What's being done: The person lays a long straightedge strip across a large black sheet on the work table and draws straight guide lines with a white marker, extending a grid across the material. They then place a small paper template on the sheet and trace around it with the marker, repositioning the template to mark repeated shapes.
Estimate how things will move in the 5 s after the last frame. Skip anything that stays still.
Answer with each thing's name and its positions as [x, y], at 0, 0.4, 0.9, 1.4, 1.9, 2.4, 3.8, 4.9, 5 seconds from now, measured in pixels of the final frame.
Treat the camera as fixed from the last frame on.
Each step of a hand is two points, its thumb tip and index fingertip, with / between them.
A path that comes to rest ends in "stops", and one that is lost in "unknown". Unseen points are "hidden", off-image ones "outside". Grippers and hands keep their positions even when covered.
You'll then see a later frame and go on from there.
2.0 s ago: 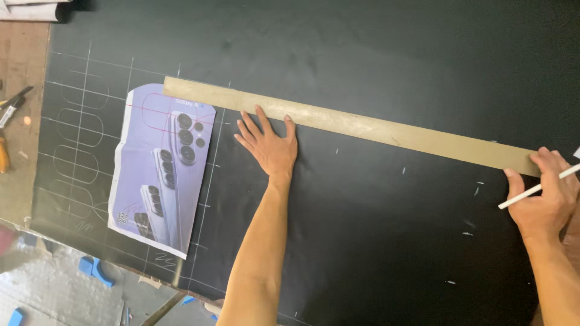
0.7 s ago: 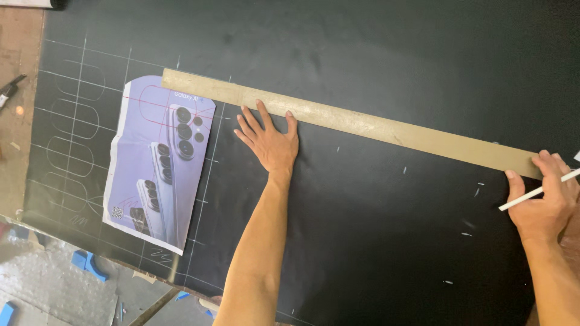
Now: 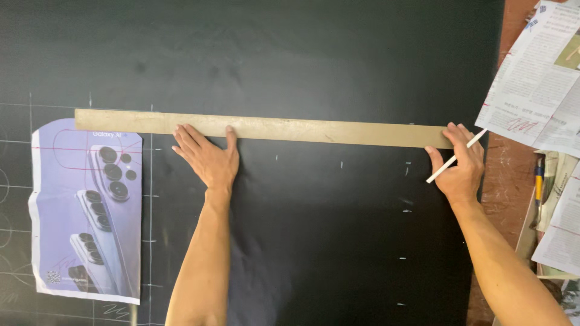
long tan straightedge strip: [276, 129] [267, 127] [263, 137] [235, 137] [245, 153] [231, 153] [370, 242] [376, 254] [376, 254]
white marker pencil: [457, 156] [453, 157] [314, 108] [267, 115] [135, 124] [401, 146] outside outside outside
left hand: [226, 127]/[179, 123] [237, 124]/[167, 118] [247, 133]/[178, 130] [234, 133]/[167, 131] [215, 153]/[167, 145] [231, 154]/[165, 149] [371, 270]/[372, 203] [369, 263]/[379, 199] [370, 263]/[380, 198]
right hand: [425, 147]/[443, 129] [432, 150]/[447, 130] [300, 106]/[298, 104] [255, 116]/[254, 116] [118, 126]/[119, 127] [385, 154]/[382, 148] outside outside outside

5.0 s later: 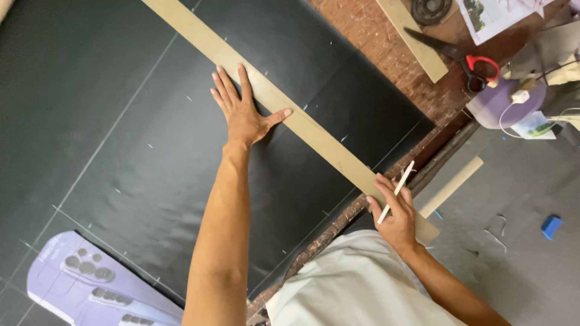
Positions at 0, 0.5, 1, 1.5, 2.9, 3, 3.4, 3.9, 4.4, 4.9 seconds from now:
white marker pencil: [396, 191] [401, 188] [402, 188] [401, 187] [403, 183] [417, 179] [367, 143] [276, 58] [338, 108] [394, 196]
left hand: [293, 116]/[237, 65] [298, 111]/[240, 59] [299, 115]/[241, 60] [300, 115]/[242, 58] [300, 112]/[238, 57] [299, 113]/[239, 56] [299, 113]/[237, 58] [300, 112]/[238, 53] [297, 113]/[237, 55] [289, 122]/[228, 69]
right hand: [371, 199]/[377, 182] [374, 195]/[380, 178] [376, 195]/[383, 177] [375, 194]/[381, 176] [381, 192]/[386, 174] [403, 182]/[404, 161] [368, 146]/[358, 133] [273, 57]/[264, 49] [332, 106]/[325, 103] [366, 215]/[374, 187]

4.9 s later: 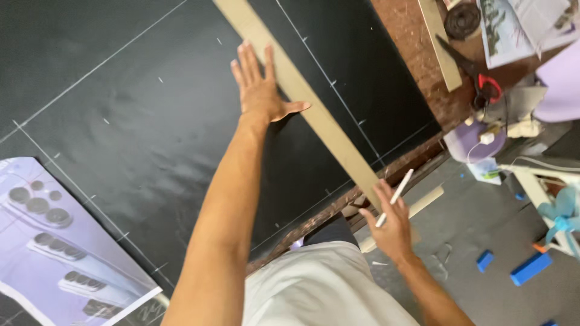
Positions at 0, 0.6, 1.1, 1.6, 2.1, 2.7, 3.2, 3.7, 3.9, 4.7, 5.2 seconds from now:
long tan straightedge strip: [298, 91] [258, 124] [259, 123] [257, 120] stops
white marker pencil: [394, 197] [351, 218] [349, 220] [349, 220] [348, 220] [348, 221] [348, 222] [348, 223] [347, 222] [328, 191] [291, 129]
left hand: [309, 109]/[264, 42] [264, 135]/[217, 69] [262, 135]/[219, 70] [265, 136]/[222, 69] [265, 137]/[222, 70] stops
right hand: [363, 212]/[377, 186] [327, 226]/[335, 205] [325, 227]/[333, 206] [322, 228]/[332, 206] [321, 229]/[332, 206] [320, 230]/[330, 208] [319, 231]/[330, 208] [319, 232]/[329, 209] [319, 232]/[329, 209] [329, 195]/[325, 178] [290, 127]/[283, 122]

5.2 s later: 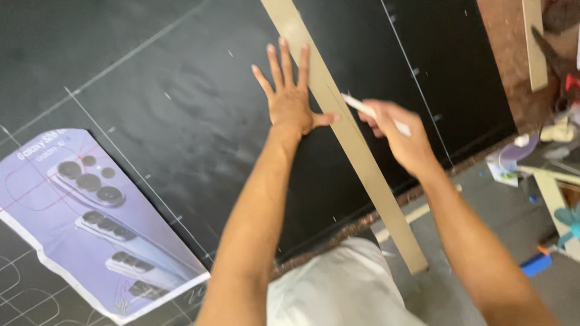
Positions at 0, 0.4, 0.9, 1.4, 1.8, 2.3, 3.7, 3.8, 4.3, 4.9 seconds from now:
long tan straightedge strip: [329, 100] [327, 94] [330, 98] [290, 130] [265, 133] [268, 128] [269, 133] [269, 132] [270, 131] [271, 127]
white marker pencil: [376, 114] outside [447, 237] [374, 229] [347, 233] [345, 233] [347, 232] [347, 233] [347, 232] [339, 210]
left hand: [340, 124]/[301, 45] [339, 122]/[303, 43] [337, 120]/[297, 42] [299, 150]/[254, 75] [272, 150]/[228, 73] [275, 150]/[232, 72] [279, 151]/[234, 72] stops
right hand: [378, 111]/[365, 105] outside [445, 237]/[435, 219] [356, 253]/[365, 228] [330, 251]/[337, 228] [329, 250]/[334, 227] [330, 249]/[337, 226] [330, 248]/[338, 225] [331, 249]/[337, 227] [340, 221]/[336, 200]

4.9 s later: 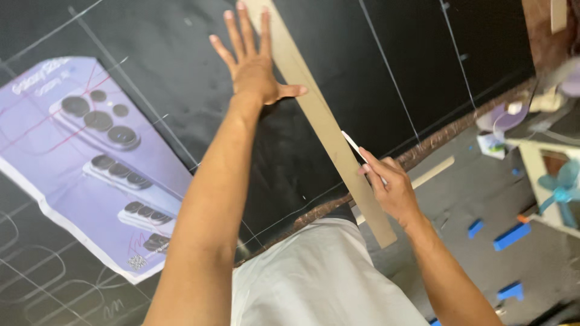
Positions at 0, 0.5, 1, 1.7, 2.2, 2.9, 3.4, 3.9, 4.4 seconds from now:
long tan straightedge strip: [295, 72] [296, 67] [299, 64] [256, 95] [236, 105] stops
white marker pencil: [364, 158] outside [393, 184] [349, 200] [319, 213] stops
left hand: [305, 97]/[258, 10] [309, 97]/[266, 8] [311, 94]/[267, 2] [270, 119]/[221, 38] [245, 129]/[199, 45] [244, 131]/[197, 47] stops
right hand: [366, 169]/[361, 148] outside [404, 201]/[390, 177] [333, 226]/[340, 195] [303, 236]/[313, 207] stops

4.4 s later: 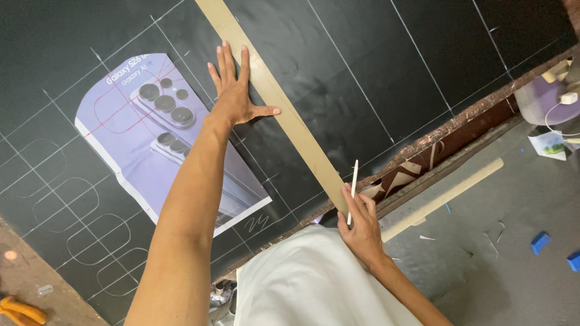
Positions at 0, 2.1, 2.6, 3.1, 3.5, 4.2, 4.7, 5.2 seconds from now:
long tan straightedge strip: [271, 93] [280, 98] [275, 100] [311, 158] [373, 142] [369, 130] [362, 135] [360, 128]
white marker pencil: [353, 192] [271, 25] [418, 233] [447, 233] outside outside [517, 10] [507, 12]
left hand: [280, 117]/[240, 46] [288, 121]/[246, 48] [279, 119]/[240, 51] [316, 166]/[279, 131] [357, 146]/[345, 132] [346, 146]/[349, 141] [363, 150]/[319, 171] [359, 136]/[310, 163]
right hand: [339, 217]/[345, 186] [258, 27]/[257, 25] [412, 238]/[406, 224] [434, 240]/[433, 235] outside [520, 27]/[518, 21] [514, 48]/[505, 26] [503, 47]/[494, 29]

